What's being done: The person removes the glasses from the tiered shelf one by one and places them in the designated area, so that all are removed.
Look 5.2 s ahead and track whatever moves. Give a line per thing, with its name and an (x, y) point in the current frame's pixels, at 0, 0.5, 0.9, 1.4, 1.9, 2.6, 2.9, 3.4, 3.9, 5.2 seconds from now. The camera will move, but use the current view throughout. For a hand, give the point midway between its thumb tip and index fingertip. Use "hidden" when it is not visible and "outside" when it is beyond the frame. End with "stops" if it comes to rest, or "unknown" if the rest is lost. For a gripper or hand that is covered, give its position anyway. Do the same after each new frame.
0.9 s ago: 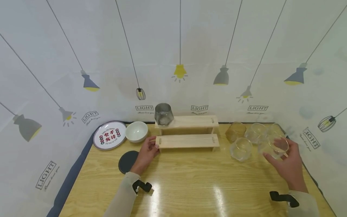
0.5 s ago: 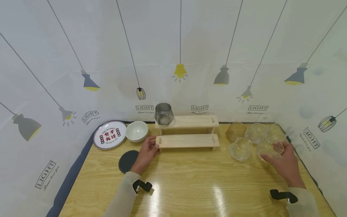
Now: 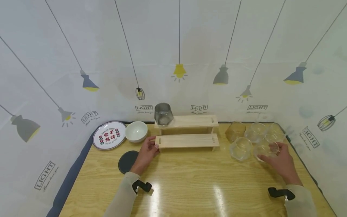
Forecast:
smoky gray faceted glass: (163, 115) (163, 115) (163, 115) (163, 115) (163, 115) (163, 115) (163, 115) (163, 113) (165, 115) (199, 136)
right hand: (263, 146) (267, 143) (270, 139) (248, 130) (217, 122) (181, 114) (172, 115) (163, 113) (165, 115) (196, 134)

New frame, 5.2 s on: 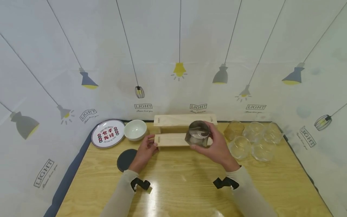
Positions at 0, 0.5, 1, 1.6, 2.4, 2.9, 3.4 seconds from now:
smoky gray faceted glass: (198, 134) (223, 144) (252, 149) (287, 148) (301, 148) (291, 151) (288, 150)
right hand: (195, 132) (219, 141) (248, 145) (281, 143) (292, 143) (287, 146) (284, 146)

